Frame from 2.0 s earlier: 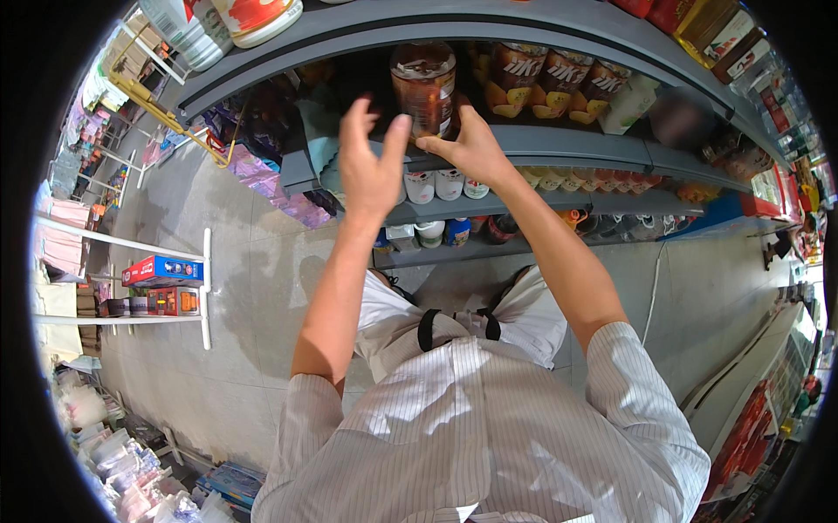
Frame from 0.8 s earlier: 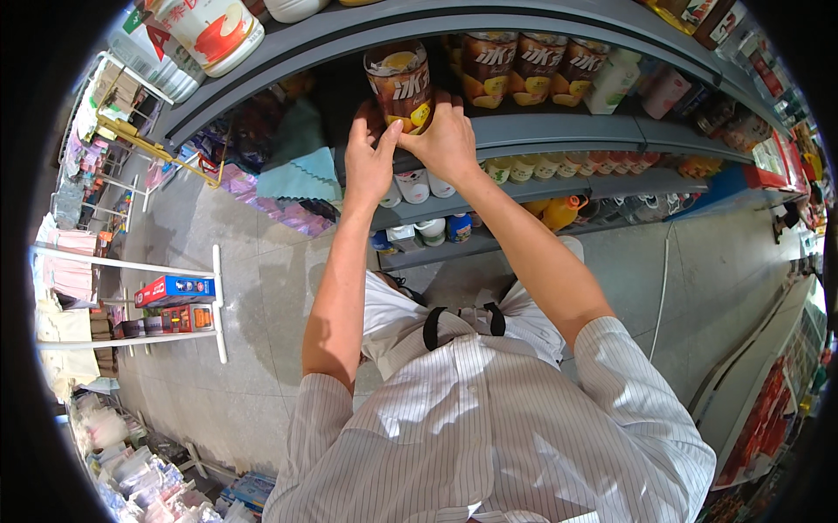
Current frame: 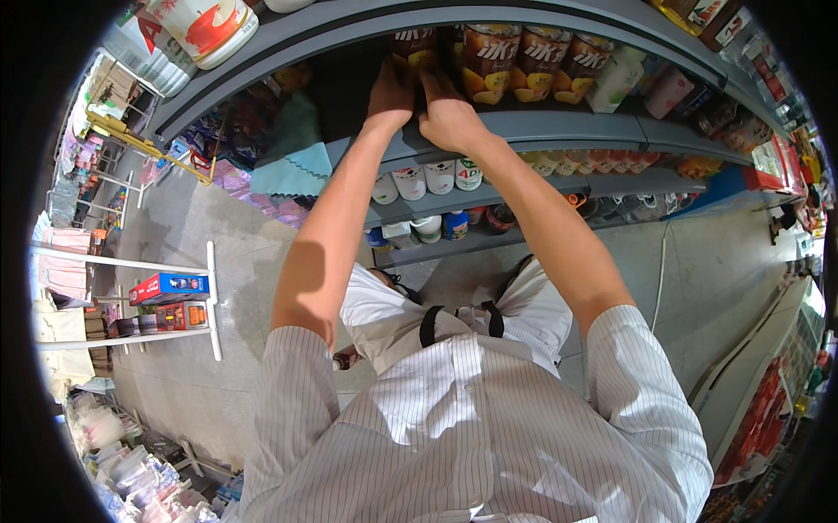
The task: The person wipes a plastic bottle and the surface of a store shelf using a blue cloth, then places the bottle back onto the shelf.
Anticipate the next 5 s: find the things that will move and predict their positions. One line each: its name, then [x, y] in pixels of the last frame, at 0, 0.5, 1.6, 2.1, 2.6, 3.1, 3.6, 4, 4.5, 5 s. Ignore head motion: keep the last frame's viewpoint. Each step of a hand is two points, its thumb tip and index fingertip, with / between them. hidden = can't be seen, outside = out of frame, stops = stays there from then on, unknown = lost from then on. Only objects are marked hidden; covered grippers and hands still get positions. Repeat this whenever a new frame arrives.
iced tea bottle with brown lemon label: [293, 76] [293, 76] [293, 76] [293, 76] [293, 76] [300, 81] [338, 67] [369, 77] [371, 90] [391, 184]
light blue cloth: [293, 154] [293, 154] [293, 154] [361, 148] [368, 155] [367, 161] [375, 154] [374, 153] [354, 146] [344, 129]
left hand: [413, 65]/[401, 57] [423, 50]/[418, 41] [411, 60]/[411, 50] [385, 135]/[367, 135] [398, 129]/[383, 107] [397, 132]/[388, 107] [395, 125]/[379, 105] [391, 123]/[377, 102] [329, 100]/[331, 94] [361, 210]/[369, 177]
right hand: [423, 111]/[427, 64] [423, 89]/[425, 48] [407, 82]/[409, 50] [400, 93]/[400, 73] [314, 78]/[332, 51] [273, 75]/[283, 49] [316, 60]/[342, 30] [359, 62]/[373, 51] [360, 96]/[379, 101] [407, 240]/[422, 165]

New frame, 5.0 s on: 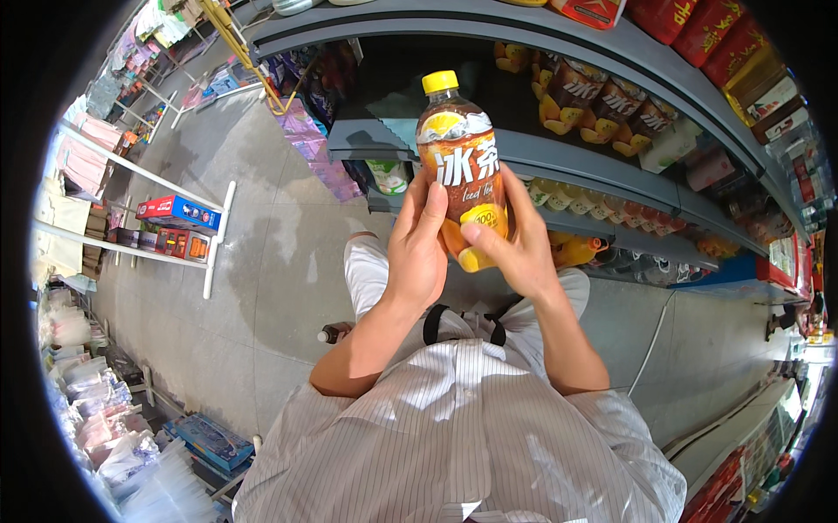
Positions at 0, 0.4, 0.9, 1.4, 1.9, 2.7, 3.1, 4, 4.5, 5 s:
iced tea bottle with brown lemon label: [461, 173] [509, 201] [502, 206] [495, 216] [519, 237] [532, 245] [540, 248] [561, 265] [538, 250] [528, 192]
left hand: [431, 187]/[440, 161] [502, 214]/[490, 173] [511, 221]/[478, 148] [474, 201]/[481, 150] [484, 186]/[508, 157] [539, 219]/[544, 185] [535, 224]/[554, 192] [561, 243]/[568, 205] [547, 227]/[557, 192] [509, 199]/[499, 164]
right hand: [463, 227]/[491, 166] [495, 262]/[527, 200] [471, 276]/[519, 203] [475, 266]/[536, 211] [538, 297]/[496, 235] [556, 293]/[493, 236] [562, 298]/[498, 234] [578, 251]/[522, 255] [553, 297]/[509, 241] [544, 225]/[529, 197]

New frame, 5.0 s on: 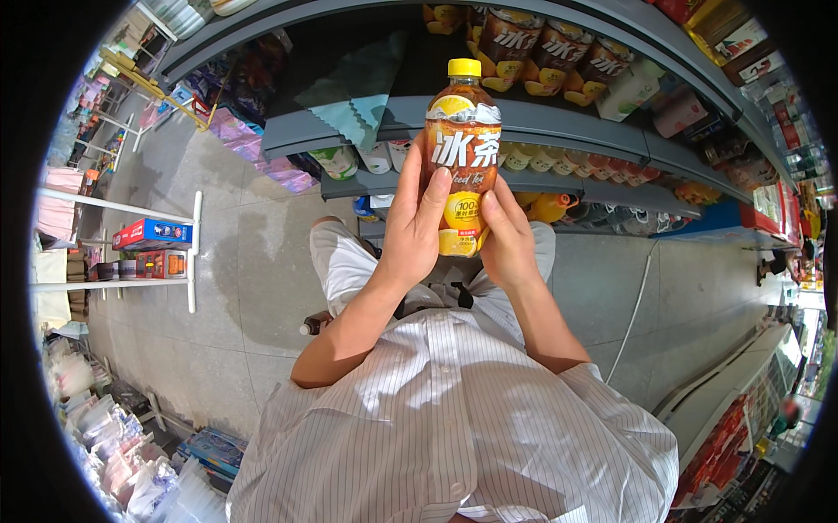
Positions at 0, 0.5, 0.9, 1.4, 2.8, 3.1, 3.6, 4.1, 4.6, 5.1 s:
iced tea bottle with brown lemon label: [462, 160] [445, 156] [454, 166] [468, 152] [483, 159] [481, 151] [489, 160] [494, 163] [494, 148] [479, 154]
left hand: [438, 172]/[429, 134] [457, 195]/[426, 141] [426, 195]/[438, 155] [464, 214]/[436, 151] [472, 242]/[448, 169] [462, 219]/[443, 163] [435, 185]/[398, 140] [411, 172]/[408, 136] [442, 196]/[428, 155] [425, 196]/[446, 172]
right hand: [486, 193]/[470, 164] [472, 207]/[473, 161] [475, 202]/[452, 153] [476, 171]/[477, 138] [513, 139]/[487, 131] [496, 147]/[496, 119] [507, 182]/[506, 143] [507, 189]/[517, 152] [490, 172]/[517, 122] [501, 155]/[492, 120]

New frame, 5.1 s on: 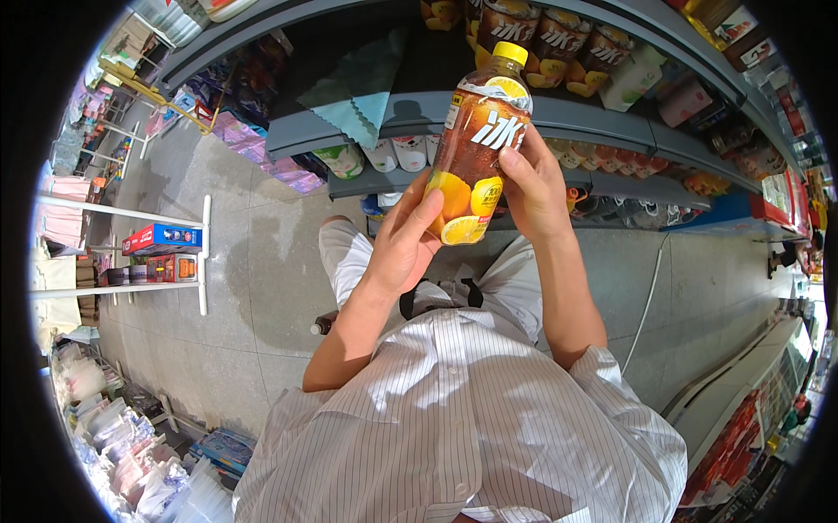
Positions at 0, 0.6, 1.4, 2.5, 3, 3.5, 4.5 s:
iced tea bottle with brown lemon label: [481, 146] [491, 147] [490, 181] [421, 163] [441, 131] [421, 140] [435, 164]
left hand: [428, 190]/[449, 166] [466, 216]/[457, 163] [467, 146]/[409, 107] [360, 127]/[411, 104] [435, 157]/[422, 118] [422, 165]/[413, 126] [445, 213]/[430, 146]
right hand: [502, 146]/[493, 112] [510, 133]/[506, 115] [537, 162]/[473, 149] [467, 215]/[433, 185] [446, 201]/[468, 150] [422, 239]/[466, 161] [438, 243]/[454, 155]

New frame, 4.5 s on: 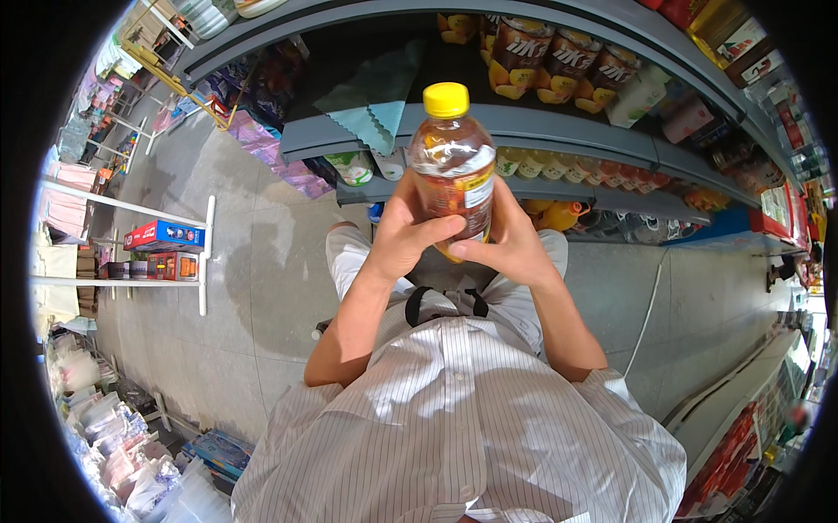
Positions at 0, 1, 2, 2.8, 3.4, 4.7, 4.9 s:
iced tea bottle with brown lemon label: [452, 173] [463, 184] [460, 138] [493, 144] [506, 134] [460, 174] [455, 217]
light blue cloth: [372, 97] [502, 121] [395, 157] [400, 155] [442, 213] [521, 139] [434, 124]
left hand: [461, 220]/[448, 156] [445, 119]/[456, 101] [444, 182]/[442, 151] [412, 188]/[426, 174] [470, 219]/[430, 173] [464, 201]/[466, 163] [477, 226]/[458, 163]
right hand: [452, 249]/[469, 165] [453, 235]/[475, 171] [486, 163]/[486, 129] [525, 134]/[510, 115] [519, 137]/[505, 128] [544, 157]/[541, 149] [454, 170]/[457, 144]

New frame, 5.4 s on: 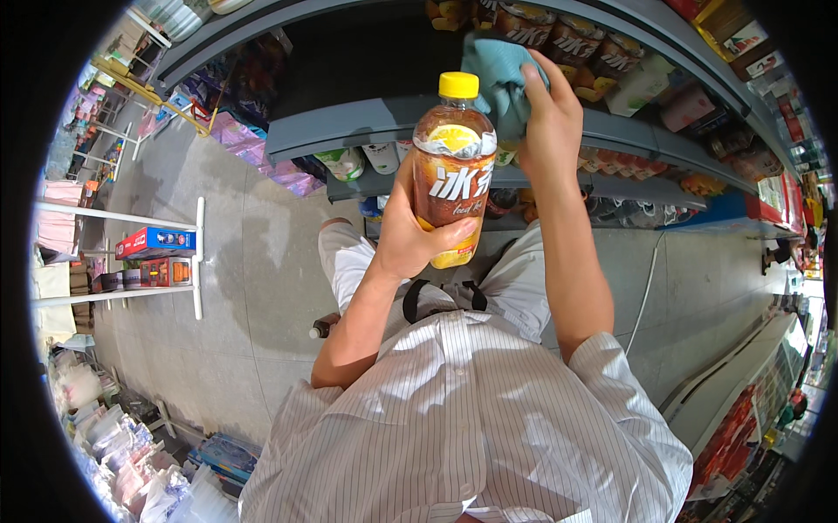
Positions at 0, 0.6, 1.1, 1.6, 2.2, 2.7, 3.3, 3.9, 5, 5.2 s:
iced tea bottle with brown lemon label: [453, 173] [387, 144] [420, 144] [434, 188] [460, 193] [445, 133] [372, 126] [327, 148] [463, 146] [467, 143]
light blue cloth: [500, 81] [458, 194] [465, 159] [465, 90] [491, 100] [510, 75] [460, 190] [356, 96] stops
left hand: [475, 223]/[442, 147] [375, 161]/[403, 117] [454, 180]/[421, 131] [373, 187]/[474, 177] [413, 194]/[479, 180] [473, 214]/[418, 153] [426, 180]/[353, 142] [381, 188]/[321, 163] [442, 186]/[420, 144] [447, 189]/[423, 145]
right hand: [517, 66]/[502, 54] [457, 218]/[459, 188] [463, 208]/[459, 169] [481, 128]/[443, 94] [469, 195]/[456, 120] [493, 102]/[463, 89] [445, 189]/[429, 181] [355, 132]/[370, 72] [490, 166]/[465, 131] [495, 166]/[469, 130]

